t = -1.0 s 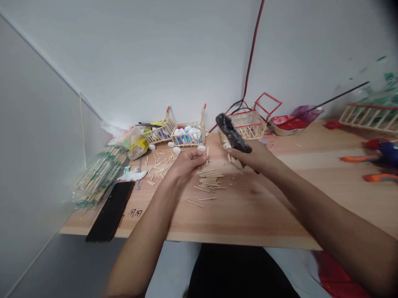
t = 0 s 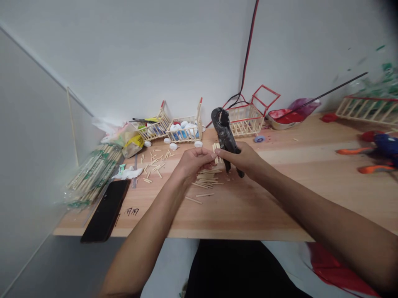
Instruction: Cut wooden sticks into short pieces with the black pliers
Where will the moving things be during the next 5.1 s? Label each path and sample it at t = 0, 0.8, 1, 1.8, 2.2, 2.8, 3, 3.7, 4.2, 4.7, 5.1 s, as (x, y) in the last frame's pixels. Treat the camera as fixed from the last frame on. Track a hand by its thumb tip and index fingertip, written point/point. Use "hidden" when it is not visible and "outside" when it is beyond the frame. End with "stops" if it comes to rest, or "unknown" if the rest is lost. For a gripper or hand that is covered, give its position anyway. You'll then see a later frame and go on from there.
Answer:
black pliers: (226, 138) (226, 137) (226, 137) (233, 129) (241, 122) (234, 128) (238, 125) (234, 129) (229, 141) (234, 134) (226, 143)
short wooden sticks: (216, 154) (218, 154) (217, 154) (221, 151) (220, 147) (221, 152) (224, 152) (222, 151) (214, 154) (208, 146) (202, 140)
left hand: (220, 155)/(214, 158) (223, 156)/(215, 158) (222, 155)/(215, 158) (229, 160)/(223, 164) (225, 158)/(221, 165) (228, 164)/(222, 169) (223, 161)/(226, 167) (228, 157)/(221, 159) (220, 157)/(215, 162) (213, 150)/(213, 151) (206, 144)/(208, 143)
right hand: (213, 151)/(225, 156) (215, 151)/(224, 155) (215, 151)/(224, 155) (219, 145)/(229, 152) (223, 139)/(229, 146) (220, 144)/(230, 152) (223, 141)/(233, 148) (221, 143)/(231, 150) (234, 149)/(238, 154) (230, 143)/(232, 145) (225, 150)/(231, 163)

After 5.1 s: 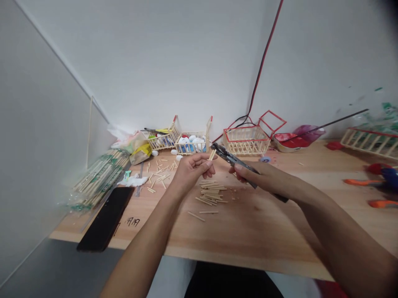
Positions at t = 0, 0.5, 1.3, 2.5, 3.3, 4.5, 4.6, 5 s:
black pliers: (235, 161) (233, 163) (229, 163) (225, 164) (224, 162) stops
left hand: (216, 161)/(217, 160) (218, 165)/(219, 165) (217, 167)/(218, 166) (213, 168)/(212, 172) (209, 166)/(208, 166) (210, 165)/(211, 160) stops
right hand: (234, 169)/(238, 181) (230, 167)/(234, 181) (227, 169)/(245, 181) (222, 169)/(239, 184) (222, 167)/(234, 179) (226, 166)/(234, 182) stops

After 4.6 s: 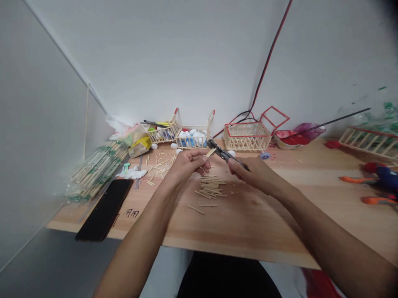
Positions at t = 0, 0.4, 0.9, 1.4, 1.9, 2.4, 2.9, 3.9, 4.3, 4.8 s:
black pliers: (227, 156) (228, 155) (228, 156) (227, 156) (226, 156) (224, 156) (234, 150) (238, 151) (239, 149) (259, 137)
short wooden sticks: (210, 153) (210, 152) (210, 151) (211, 152) (211, 153) (209, 154) (209, 153) (225, 169) (226, 168) hidden
left hand: (211, 158)/(212, 154) (212, 157)/(211, 154) (212, 155)/(213, 157) (212, 157)/(214, 155) (212, 158)/(214, 158) (211, 159)/(212, 158) (210, 158)/(212, 157) (230, 173)/(230, 175) (230, 172)/(229, 174) (208, 174)/(212, 175)
right hand: (227, 160)/(237, 176) (227, 159)/(244, 173) (229, 158)/(230, 174) (226, 158)/(232, 176) (225, 160)/(238, 175) (224, 161)/(240, 175) (230, 152)/(234, 169) (228, 156)/(229, 165) (228, 158)/(231, 165) (246, 143)/(245, 150)

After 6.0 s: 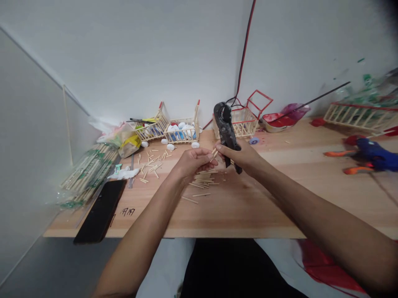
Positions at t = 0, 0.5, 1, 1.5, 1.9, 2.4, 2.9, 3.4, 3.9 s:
black pliers: (226, 132) (220, 136) (224, 135) (221, 137) (229, 131) (233, 127) (240, 123) (251, 115) (248, 118)
short wooden sticks: (214, 154) (211, 159) (209, 155) (208, 156) (197, 151) (197, 150) (201, 156) hidden hidden
left hand: (218, 155)/(215, 158) (219, 156)/(219, 163) (217, 154)/(214, 160) (215, 154)/(215, 158) (203, 152)/(201, 155) (201, 149)/(199, 149) (201, 158)/(201, 162) (223, 155)/(223, 156) (226, 157)/(226, 161)
right hand: (214, 147)/(219, 151) (215, 151)/(214, 152) (215, 150)/(213, 150) (213, 153)/(217, 157) (218, 145)/(215, 141) (221, 142)/(216, 138) (226, 137)/(222, 133) (237, 128)/(231, 124) (237, 129)/(231, 126)

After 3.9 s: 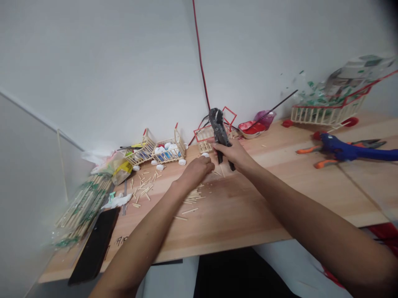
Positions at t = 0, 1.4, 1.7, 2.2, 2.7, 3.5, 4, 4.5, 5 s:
black pliers: (220, 134) (198, 157) (198, 156) (206, 148) (208, 145) (212, 142) (209, 143) (212, 142) (204, 160)
short wooden sticks: hidden (190, 164) (190, 163) (199, 164) (203, 167) (206, 162) (204, 166) (192, 159) (186, 159)
left hand: (211, 170)/(212, 173) (194, 161)/(191, 161) (193, 162)/(191, 161) (203, 165)/(204, 167) (204, 165)/(207, 169) (207, 169)/(209, 173) (203, 162)/(207, 167) (196, 162)/(197, 166) (190, 160)/(191, 166)
right hand: (213, 145)/(209, 142) (196, 169)/(193, 156) (195, 168)/(195, 161) (200, 161)/(204, 161) (200, 158)/(211, 162) (201, 153)/(213, 161) (200, 156)/(212, 161) (203, 151)/(209, 158) (199, 162)/(206, 172)

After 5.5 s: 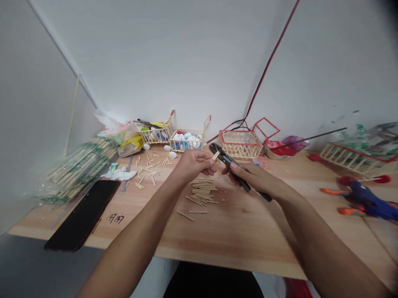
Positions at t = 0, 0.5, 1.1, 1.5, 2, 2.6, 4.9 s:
black pliers: (231, 164) (228, 163) (223, 162) (207, 168) (171, 165) (168, 164) (260, 146)
short wooden sticks: (215, 156) (213, 158) (211, 160) (195, 168) (158, 168) (156, 170) (206, 176)
left hand: (216, 161)/(217, 165) (214, 163)/(213, 166) (212, 165)/(211, 169) (199, 174)/(197, 174) (164, 173)/(162, 174) (161, 172)/(160, 174) (205, 176)/(206, 179)
right hand: (229, 165)/(225, 177) (225, 165)/(227, 180) (222, 166)/(233, 182) (207, 173)/(219, 186) (167, 170)/(188, 175) (166, 169)/(184, 175) (271, 142)/(243, 156)

